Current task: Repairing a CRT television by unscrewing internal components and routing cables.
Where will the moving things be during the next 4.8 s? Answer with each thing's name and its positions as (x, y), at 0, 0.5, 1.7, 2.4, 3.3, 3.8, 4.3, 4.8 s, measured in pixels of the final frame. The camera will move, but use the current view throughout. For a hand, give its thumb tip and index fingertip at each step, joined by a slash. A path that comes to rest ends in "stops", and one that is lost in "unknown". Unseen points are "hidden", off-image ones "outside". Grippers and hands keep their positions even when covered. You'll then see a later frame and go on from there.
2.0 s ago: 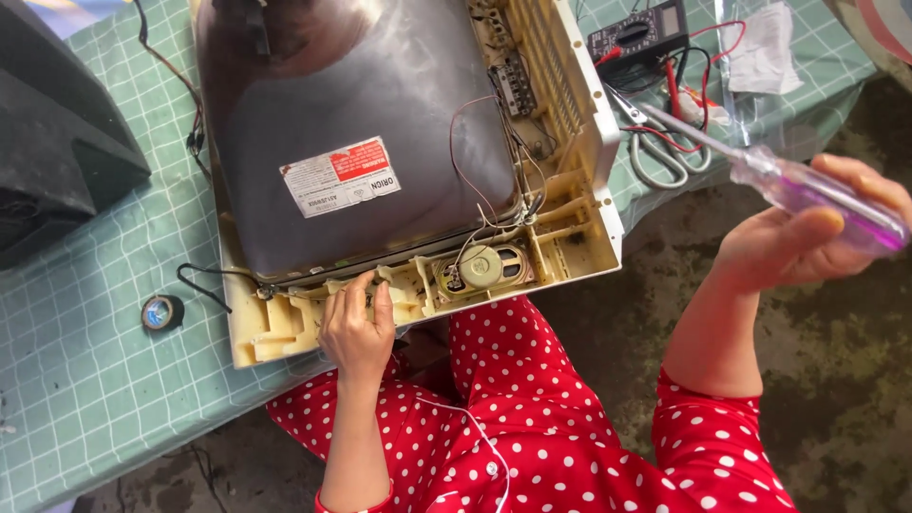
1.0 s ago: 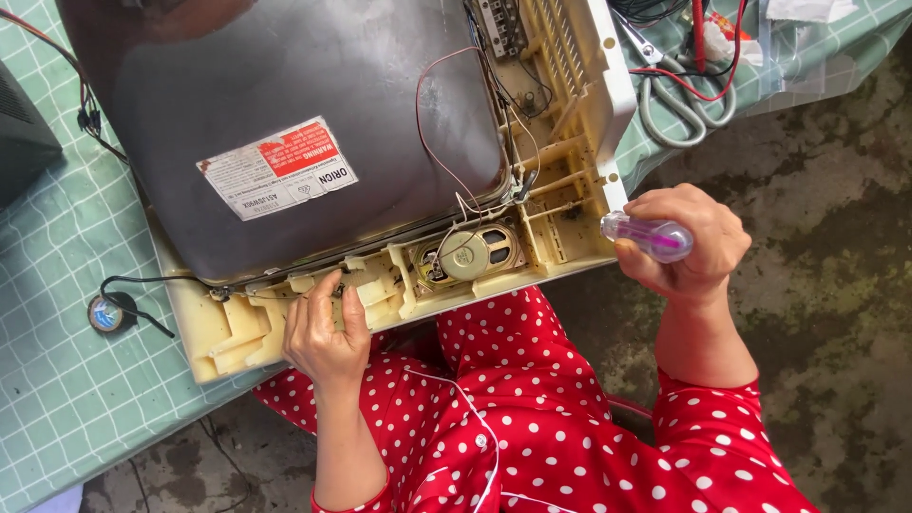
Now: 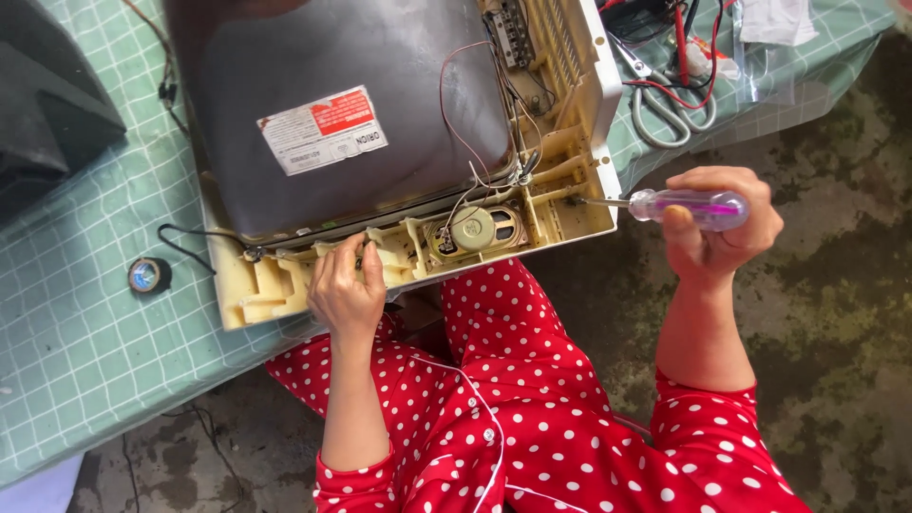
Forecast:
purple-handled screwdriver: (675, 207) (732, 214) (733, 266) (741, 373) (705, 410) (737, 365) (718, 360) (695, 407)
small black screw: hidden hidden (531, 284) (519, 342) (519, 350) (519, 350) (515, 345) (513, 335)
left hand: (368, 245)/(358, 236) (364, 255)/(360, 250) (532, 296)/(535, 280) (522, 347)/(517, 336) (522, 352)/(525, 338) (520, 354)/(514, 342) (513, 349)/(510, 340) (510, 341)/(510, 330)
right hand: (668, 203)/(697, 182) (795, 212)/(789, 188) (832, 271)/(806, 235) (868, 415)/(780, 367) (786, 453)/(704, 399) (857, 401)/(769, 362) (836, 399)/(746, 351) (789, 469)/(704, 396)

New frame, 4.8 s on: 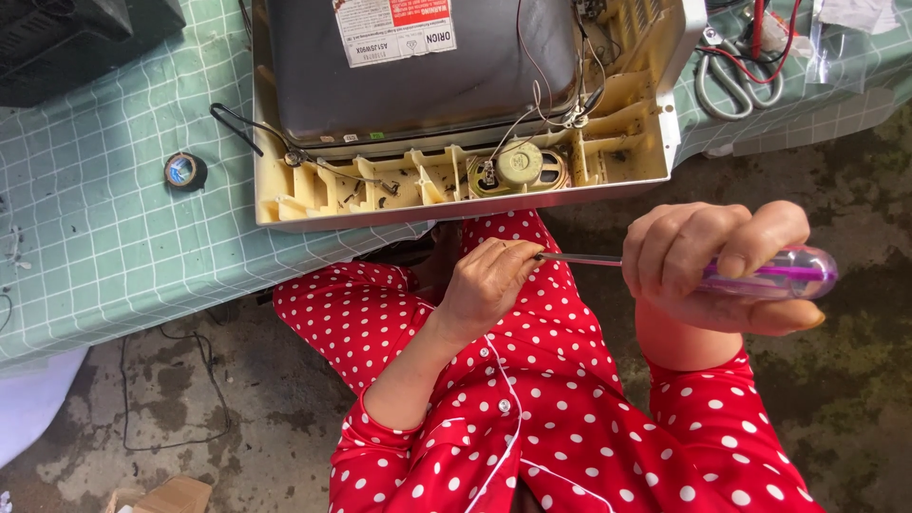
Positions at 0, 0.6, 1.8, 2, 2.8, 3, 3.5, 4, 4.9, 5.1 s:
purple-handled screwdriver: (727, 274) (720, 238) (758, 191) (770, 156) (712, 141) (697, 137) (682, 132) (677, 135) (646, 141) (639, 175)
small black screw: (539, 255) (532, 253) (537, 194) (569, 158) (565, 138) (566, 133) (562, 132) (563, 138) (558, 142) (557, 165)
left hand: (533, 263)/(537, 248) (529, 258)/(530, 246) (532, 228)/(525, 195) (479, 205)/(473, 191) (417, 194)/(416, 194) stops
right hand: (814, 323)/(737, 267) (705, 254)/(748, 201) (776, 196)/(790, 156) (762, 147)/(793, 115) (702, 157)/(723, 121) (678, 156)/(701, 120) (670, 148)/(690, 115) (662, 150)/(683, 123) (654, 163)/(661, 120) (623, 202)/(651, 158)

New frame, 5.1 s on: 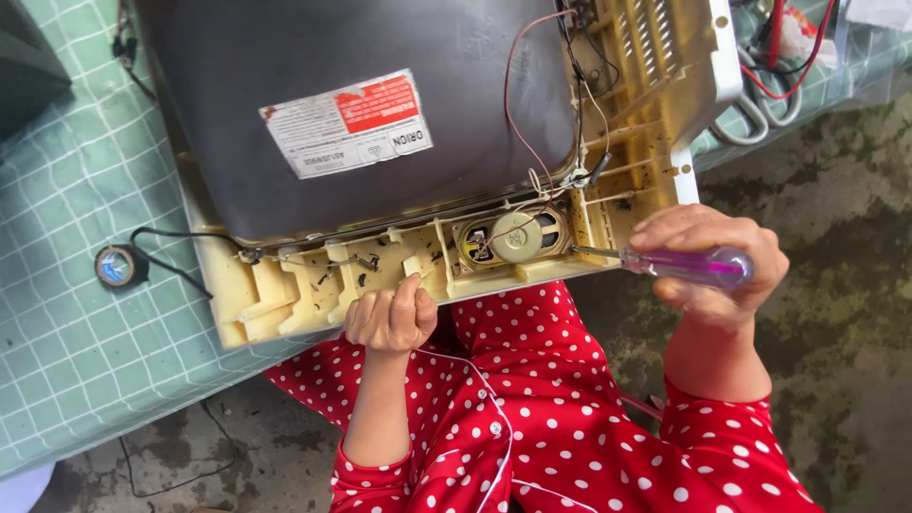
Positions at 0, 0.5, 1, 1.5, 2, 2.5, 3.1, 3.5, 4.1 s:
purple-handled screwdriver: (670, 264) (682, 248) (662, 246) (635, 246) (640, 258) (648, 258) (646, 266) (653, 263) (653, 255)
left hand: (410, 285)/(411, 271) (541, 288)/(529, 259) (644, 276)/(621, 237) (612, 258)/(625, 217) (619, 256)/(621, 226) (626, 275)/(630, 230) (633, 286)/(620, 230) (621, 278)/(629, 240) (628, 279)/(619, 238)
right hand: (653, 293)/(684, 247) (626, 261)/(668, 237) (611, 251)/(644, 235) (636, 267)/(642, 222) (628, 277)/(633, 231) (631, 286)/(636, 228) (617, 286)/(634, 239) (638, 293)/(643, 239) (624, 282)/(656, 241)

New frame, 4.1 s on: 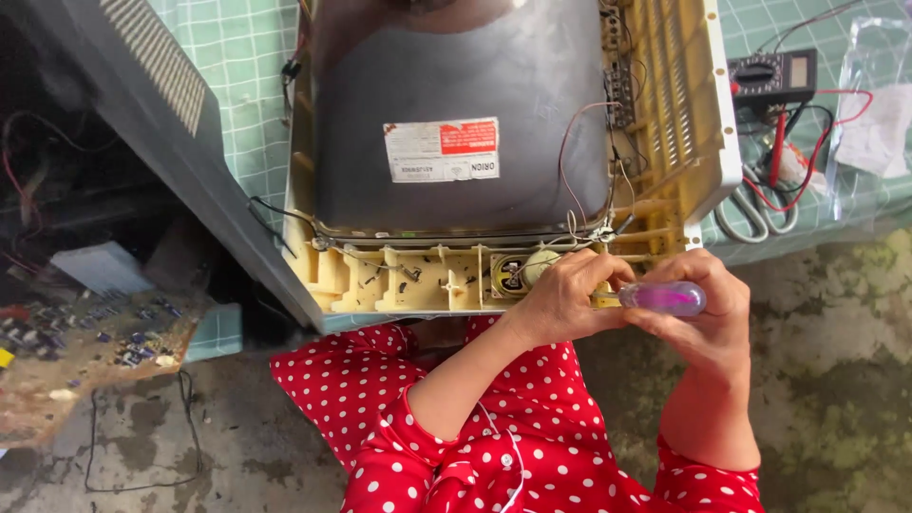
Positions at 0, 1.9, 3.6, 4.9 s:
purple-handled screwdriver: (656, 298) (665, 246) (740, 273) (349, 174)
black TV back cover with circuit board: (114, 200) outside hidden (25, 275)
left hand: (633, 318)/(629, 281) (217, 165)/(81, 124) unknown
right hand: (629, 317)/(659, 287) (658, 243)/(658, 237) (735, 255)/(736, 246) (308, 230)/(268, 231)

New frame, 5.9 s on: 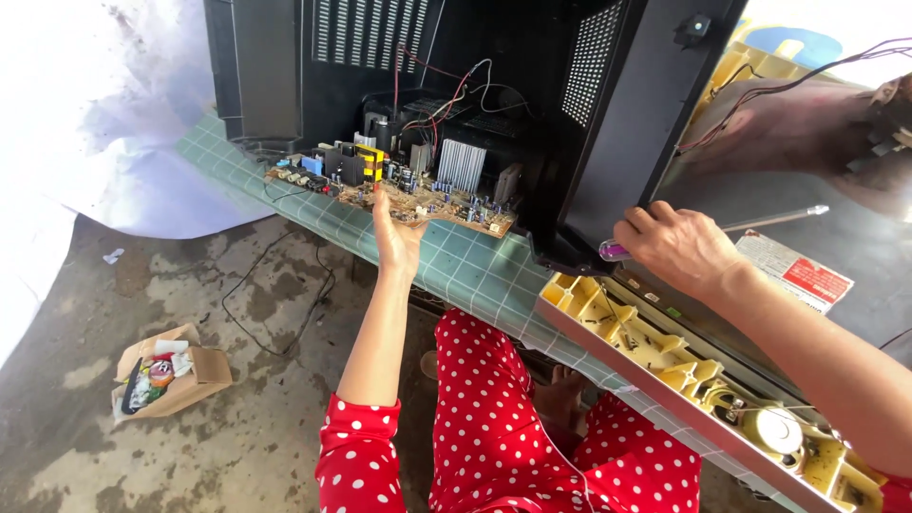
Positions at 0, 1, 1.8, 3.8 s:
purple-handled screwdriver: (730, 228) (685, 169) (722, 50) hidden
black TV back cover with circuit board: (456, 114) (454, 93) (491, 63) (514, 54)
left hand: (379, 185)/(379, 191) (393, 126)/(409, 127) (390, 1)/(384, 28) (508, 82)/(472, 13)
right hand: (633, 233)/(638, 231) (672, 188)/(675, 143) (708, 90)/(719, 24) unknown

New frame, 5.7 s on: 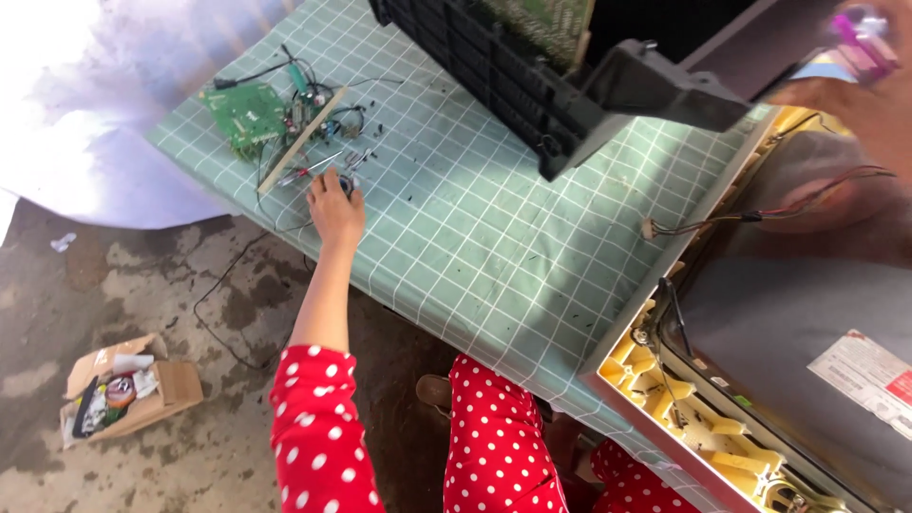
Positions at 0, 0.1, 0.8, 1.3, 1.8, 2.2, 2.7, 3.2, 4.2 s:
purple-handled screwdriver: (859, 40) (841, 56) (710, 166) (687, 174) (724, 192) (697, 228) (695, 244) outside outside
black TV back cover with circuit board: (598, 64) (593, 64) (560, 53) (489, 80) (465, 104) (453, 112) (446, 105) (426, 64) (426, 64)
roll of black electrical tape: (342, 185) (343, 187) (355, 204) (355, 204) (355, 204) (355, 204) (355, 204) (355, 204) hidden
left hand: (358, 193)/(335, 167) (379, 174)/(353, 144) outside (407, 84)/(398, 66) (447, 153)/(387, 124) (461, 205)/(421, 184) (461, 207)/(424, 182) (503, 261)/(468, 220) (774, 477)/(802, 461)
right hand: (787, 100)/(836, 8) (762, 108)/(823, 36) (670, 197)/(704, 155) (670, 206)/(689, 152) (726, 218)/(737, 171) (712, 245)/(723, 208) (702, 256)/(711, 226) outside outside

